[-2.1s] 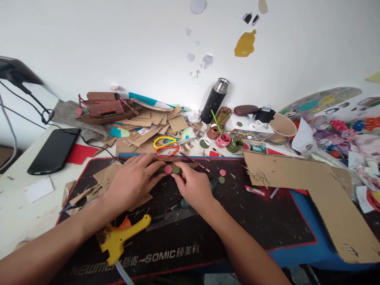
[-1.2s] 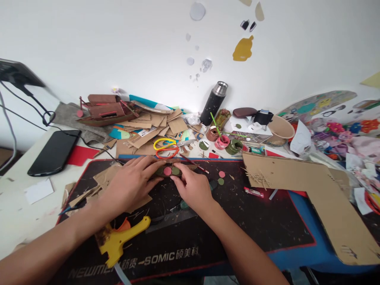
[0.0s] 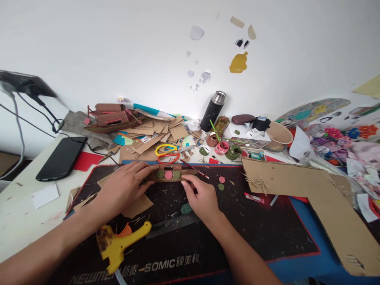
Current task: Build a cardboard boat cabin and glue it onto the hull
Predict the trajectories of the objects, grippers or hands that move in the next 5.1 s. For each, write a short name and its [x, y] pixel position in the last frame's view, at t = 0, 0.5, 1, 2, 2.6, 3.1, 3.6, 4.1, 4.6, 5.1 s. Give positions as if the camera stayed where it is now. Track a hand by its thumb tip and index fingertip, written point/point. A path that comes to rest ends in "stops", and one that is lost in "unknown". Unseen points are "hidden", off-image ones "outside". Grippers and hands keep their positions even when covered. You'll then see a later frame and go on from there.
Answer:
left hand: [152, 179]/[158, 167] [153, 179]/[158, 169] [153, 180]/[159, 170] [153, 180]/[158, 169] [152, 180]/[159, 168] [158, 180]/[163, 168] [160, 179]/[162, 172] stops
right hand: [185, 181]/[180, 178] [182, 183]/[177, 179] [182, 183]/[178, 178] [183, 182]/[180, 175] [178, 180]/[177, 169] [179, 179]/[177, 171] [179, 179]/[177, 170] [178, 178]/[176, 170] stops

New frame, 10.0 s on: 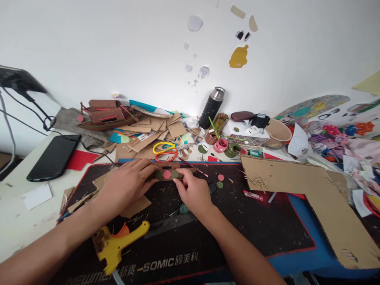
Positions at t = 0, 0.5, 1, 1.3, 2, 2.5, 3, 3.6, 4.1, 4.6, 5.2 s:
green cardboard disc: [175, 173] [174, 173] [175, 174] [175, 174] [174, 174] [175, 174] [179, 174] [212, 166] [206, 170] stops
right hand: [176, 178]/[176, 170] [176, 178]/[175, 171] [176, 179]/[175, 170] [177, 179]/[175, 171] [177, 179]/[175, 171] [176, 179]/[175, 171] [182, 177]/[180, 170] [214, 172]/[214, 165] [204, 173]/[202, 169] [168, 185]/[167, 172] [168, 182]/[166, 174]

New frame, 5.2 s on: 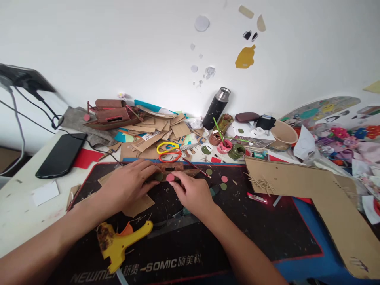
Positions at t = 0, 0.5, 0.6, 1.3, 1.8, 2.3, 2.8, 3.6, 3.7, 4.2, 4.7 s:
yellow hot glue gun: [120, 242] [120, 242] [120, 242] [120, 242] [120, 242] [122, 250] [119, 201] [115, 124] [119, 125] [120, 115] [136, 123]
pink cardboard disc: [170, 177] [174, 178] [177, 178] [185, 180] [177, 191] [179, 188] [176, 188] [178, 188] [178, 187] [176, 187] [175, 187]
green cardboard disc: [159, 177] [151, 158] hidden hidden hidden hidden hidden hidden hidden hidden hidden
left hand: [157, 181]/[159, 175] [146, 161]/[155, 156] [145, 160]/[156, 155] [184, 180]/[186, 181] [177, 185]/[180, 188] [152, 226]/[152, 215] [143, 235]/[147, 231] [106, 157]/[119, 137] [111, 144]/[116, 129] [119, 138]/[122, 124] [107, 134]/[131, 127]
right hand: [172, 182]/[170, 175] [174, 183]/[172, 177] [176, 182]/[172, 179] [186, 181]/[178, 183] [177, 193]/[173, 191] [180, 189]/[175, 188] [179, 190]/[173, 189] stops

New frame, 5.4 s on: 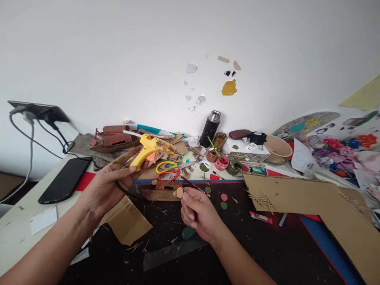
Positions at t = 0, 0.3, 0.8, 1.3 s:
yellow hot glue gun: [150, 147] [141, 134] [162, 160] [161, 154]
pink cardboard disc: [180, 192] [184, 172] [192, 170] [196, 167]
left hand: [139, 165]/[137, 146] [136, 161]/[136, 149] [151, 162]/[149, 183] [152, 158]/[153, 173]
right hand: [181, 193]/[175, 197] [186, 172]/[187, 183] [195, 170]/[190, 177] [198, 168]/[197, 177]

